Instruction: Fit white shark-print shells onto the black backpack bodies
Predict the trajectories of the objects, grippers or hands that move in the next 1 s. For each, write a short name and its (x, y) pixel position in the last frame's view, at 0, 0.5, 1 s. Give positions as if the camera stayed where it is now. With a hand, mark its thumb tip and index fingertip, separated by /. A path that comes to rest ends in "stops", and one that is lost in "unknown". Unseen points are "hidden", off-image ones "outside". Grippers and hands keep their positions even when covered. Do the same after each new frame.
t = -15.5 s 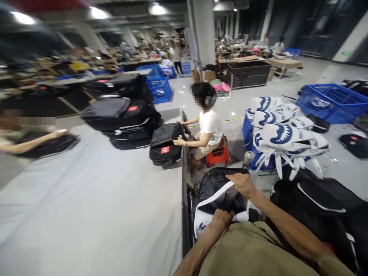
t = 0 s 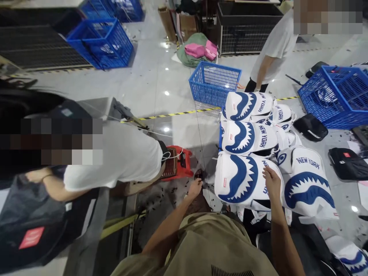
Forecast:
left hand: (202, 182)/(202, 180) (175, 173)/(179, 173) (176, 158)/(181, 158)
right hand: (265, 172)/(264, 167) (221, 131)/(224, 133) (214, 131)/(219, 131)

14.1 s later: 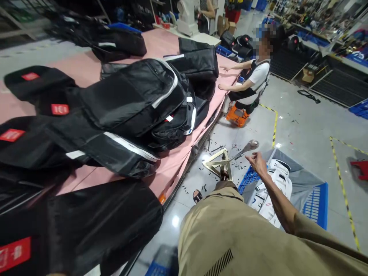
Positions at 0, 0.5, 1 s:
black inside-out backpack with red label and white trim: (77, 215) (101, 213) (100, 217)
right hand: (247, 155)/(252, 155) (250, 146)/(259, 141) (247, 146)/(259, 141)

